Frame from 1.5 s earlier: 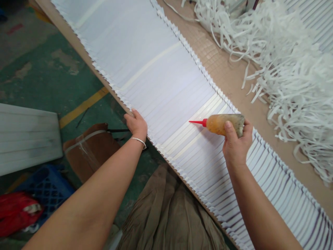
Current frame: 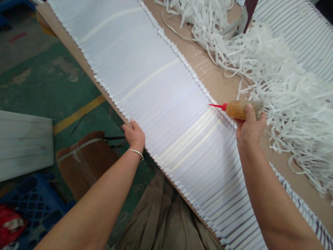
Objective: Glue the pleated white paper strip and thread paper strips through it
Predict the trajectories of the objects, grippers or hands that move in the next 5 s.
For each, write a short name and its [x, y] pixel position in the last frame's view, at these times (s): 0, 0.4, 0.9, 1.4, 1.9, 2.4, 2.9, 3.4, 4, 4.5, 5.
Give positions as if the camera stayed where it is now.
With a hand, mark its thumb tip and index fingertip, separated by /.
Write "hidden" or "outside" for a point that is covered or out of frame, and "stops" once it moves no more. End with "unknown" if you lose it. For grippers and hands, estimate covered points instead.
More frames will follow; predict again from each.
glue bottle with red nozzle: [240, 110] [237, 113] [217, 132] [189, 152] [214, 144] [238, 107] [228, 114] [205, 134] [178, 152] [235, 113] [232, 102]
right hand: [249, 105]/[255, 107] [243, 108]/[251, 110] [221, 131]/[231, 127] [189, 154]/[203, 144] [204, 151]/[233, 136] [244, 102]/[252, 105] [234, 110]/[242, 110] [208, 133]/[218, 128] [176, 154]/[190, 142] [242, 112]/[256, 110] [238, 97]/[246, 100]

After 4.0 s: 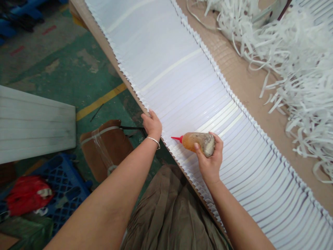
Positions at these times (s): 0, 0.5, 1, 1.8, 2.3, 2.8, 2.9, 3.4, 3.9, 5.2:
glue bottle with red nozzle: [197, 142] [263, 107] [257, 97] [217, 123] [194, 136] [264, 94] [264, 91] [252, 92] [231, 107] [257, 91]
right hand: [195, 144]/[209, 134] [272, 106]/[288, 105] [266, 91]/[275, 95] [219, 123]/[233, 117] [190, 141]/[207, 126] [273, 90]/[286, 91] [274, 86]/[284, 89] [261, 86]/[269, 90] [237, 103]/[246, 101] [264, 87]/[276, 84]

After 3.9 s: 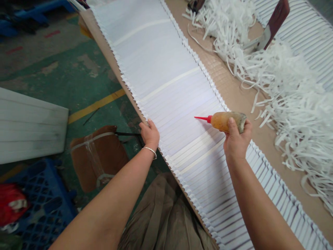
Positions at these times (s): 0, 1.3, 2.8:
glue bottle with red nozzle: [226, 122] [248, 109] [196, 131]
right hand: [231, 120]/[240, 117] [254, 107]/[265, 105] [196, 131]/[209, 125]

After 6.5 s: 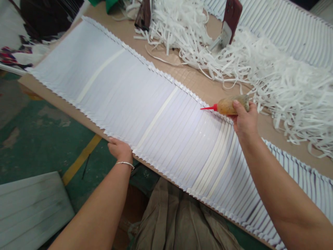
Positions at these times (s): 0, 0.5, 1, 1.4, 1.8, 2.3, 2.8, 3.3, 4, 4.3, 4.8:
glue bottle with red nozzle: [231, 106] [226, 121] [210, 146] [196, 167] [203, 171] [231, 106] [222, 114] [206, 142] [195, 168] [229, 114] [222, 103]
right hand: [235, 101]/[243, 101] [230, 118]/[237, 115] unknown

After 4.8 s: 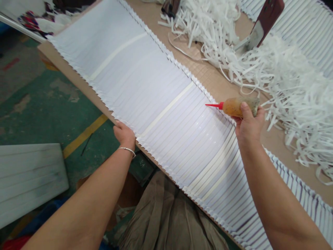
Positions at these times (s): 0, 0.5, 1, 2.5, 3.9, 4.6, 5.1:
glue bottle with red nozzle: [238, 107] [221, 127] [199, 149] [230, 108] [204, 146] [233, 99] [213, 117]
right hand: [242, 104]/[253, 104] [225, 125]/[235, 121] [198, 152]/[212, 143] [236, 103]/[244, 104] [195, 153]/[218, 138] [236, 95]/[246, 96] [217, 114]/[227, 111]

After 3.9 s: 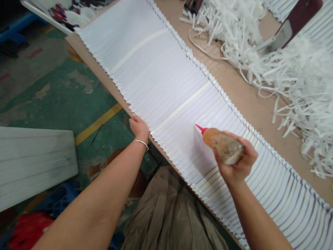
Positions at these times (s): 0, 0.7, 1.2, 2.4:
glue bottle with red nozzle: [222, 144] [252, 101] [231, 117] [246, 140]
right hand: [212, 151]/[239, 138] [257, 96]/[267, 98] [236, 114]/[246, 112] [257, 144]/[254, 136]

